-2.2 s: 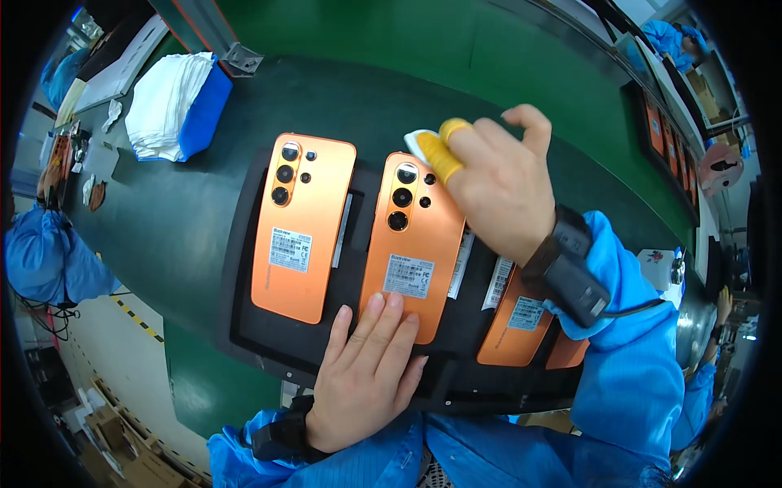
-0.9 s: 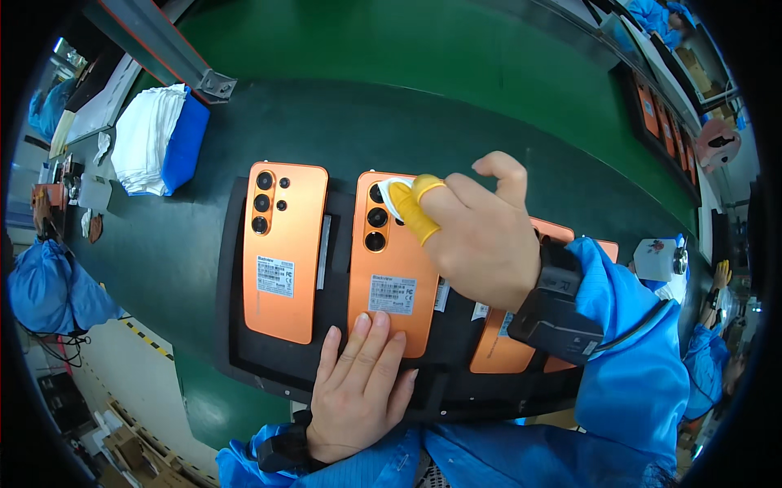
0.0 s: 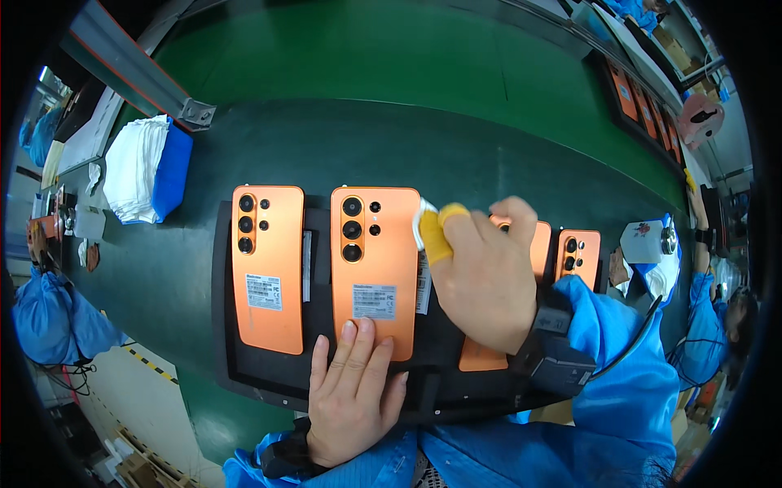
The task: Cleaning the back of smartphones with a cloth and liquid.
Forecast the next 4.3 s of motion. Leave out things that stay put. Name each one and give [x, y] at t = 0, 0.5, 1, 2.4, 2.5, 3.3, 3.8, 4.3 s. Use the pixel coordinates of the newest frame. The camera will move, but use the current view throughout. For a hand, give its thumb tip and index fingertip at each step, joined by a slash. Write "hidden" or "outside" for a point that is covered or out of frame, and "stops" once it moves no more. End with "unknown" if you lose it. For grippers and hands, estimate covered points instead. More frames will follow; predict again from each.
small white wiping cloth: [422, 222] [421, 307] [505, 240] [498, 208] [521, 212] [514, 147] [258, 234] [254, 227]
right hand: [441, 251]/[443, 245] [450, 322]/[436, 298] [526, 272]/[519, 256] [504, 238]/[502, 233] [526, 236]/[523, 233] [536, 181]/[528, 172] [298, 252]/[287, 243] [292, 236]/[278, 231]

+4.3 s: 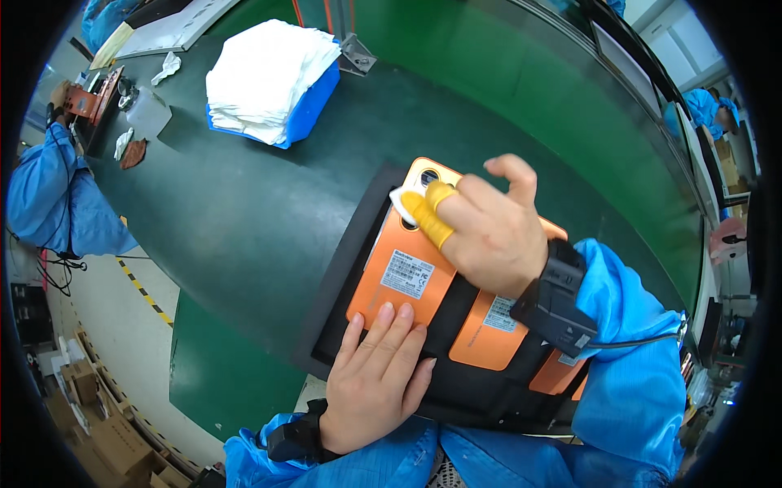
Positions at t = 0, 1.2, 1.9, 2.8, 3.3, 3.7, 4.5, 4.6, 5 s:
small white wiping cloth: [402, 201] [411, 206] [431, 231] [444, 176] [427, 164] [475, 188] [478, 203] [474, 221] [468, 217]
right hand: [442, 227]/[433, 217] [452, 237]/[447, 227] [459, 283]/[466, 286] [467, 229]/[470, 232] [447, 193]/[452, 196] [494, 225]/[494, 233] [491, 246]/[489, 233] stops

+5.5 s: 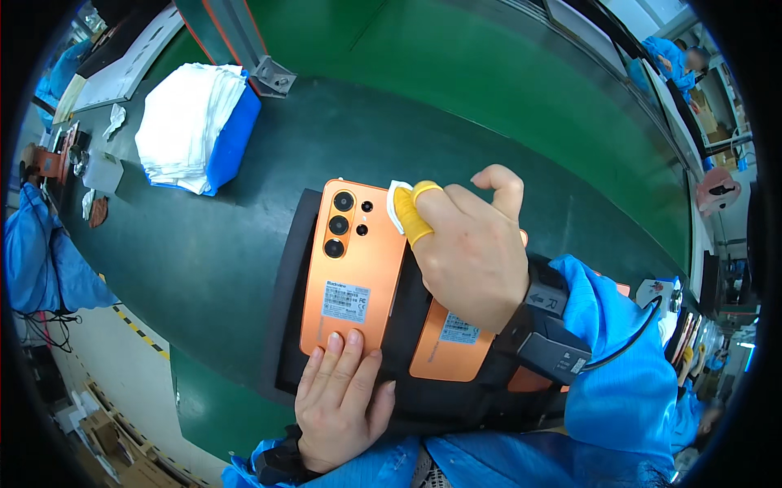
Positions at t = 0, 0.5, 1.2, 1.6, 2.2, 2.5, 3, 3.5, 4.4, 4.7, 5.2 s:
small white wiping cloth: [396, 204] [401, 185] [364, 319] [317, 308] [372, 336] [434, 302] [479, 318] [536, 312] [491, 385] [562, 351] [564, 365]
left hand: [384, 385]/[373, 353] [384, 382]/[374, 351] [264, 385]/[266, 359] [241, 377]/[229, 352] [241, 363]/[230, 338] [257, 350]/[236, 324] [257, 334]/[235, 312] [256, 324]/[233, 303] [254, 311]/[231, 291] [240, 306]/[221, 286] [237, 295]/[220, 277]
right hand: [429, 239]/[422, 233] [423, 221]/[427, 226] [397, 340]/[384, 323] [345, 332]/[344, 325] [406, 341]/[386, 331] [456, 323]/[452, 316] [503, 338]/[484, 326] [553, 329]/[545, 313] [514, 398]/[504, 391] [570, 372]/[566, 363] [570, 386]/[569, 373]

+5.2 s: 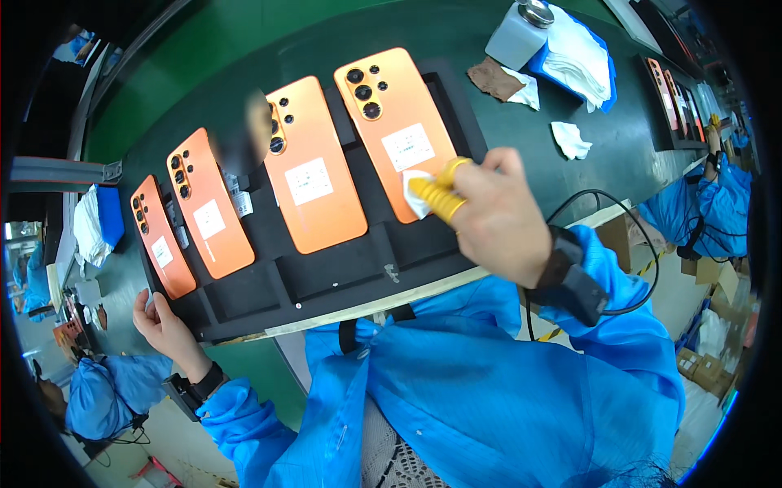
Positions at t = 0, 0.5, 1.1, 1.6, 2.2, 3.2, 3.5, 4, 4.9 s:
small white wiping cloth: [415, 192] [516, 104] [536, 135] stops
black tray of four orange phones: [263, 217] [263, 217] [274, 221] [285, 244] [285, 247] [311, 241] [304, 242] [233, 205] [247, 135]
left hand: [155, 295]/[147, 291] [154, 294]/[146, 290] [147, 272]/[164, 274] [148, 290]/[162, 281] [153, 291]/[165, 287] [155, 290]/[168, 289] [155, 292]/[166, 286] [103, 281]/[118, 267] [140, 247]/[147, 252]
right hand: [447, 214]/[429, 197] [539, 131]/[532, 112] [480, 196]/[491, 161] unknown

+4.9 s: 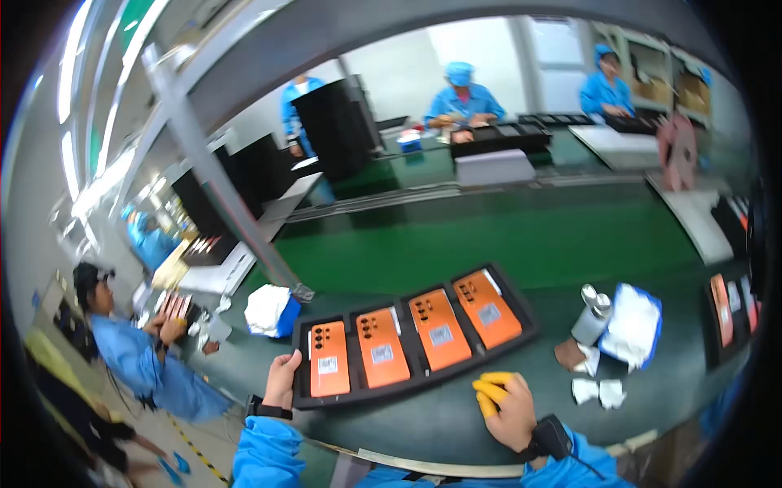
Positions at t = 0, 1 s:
black tray of four orange phones: [412, 342] [510, 234]
left hand: [296, 351]/[296, 357] [411, 281]/[405, 266]
right hand: [481, 400]/[477, 386] [467, 407]/[466, 397]

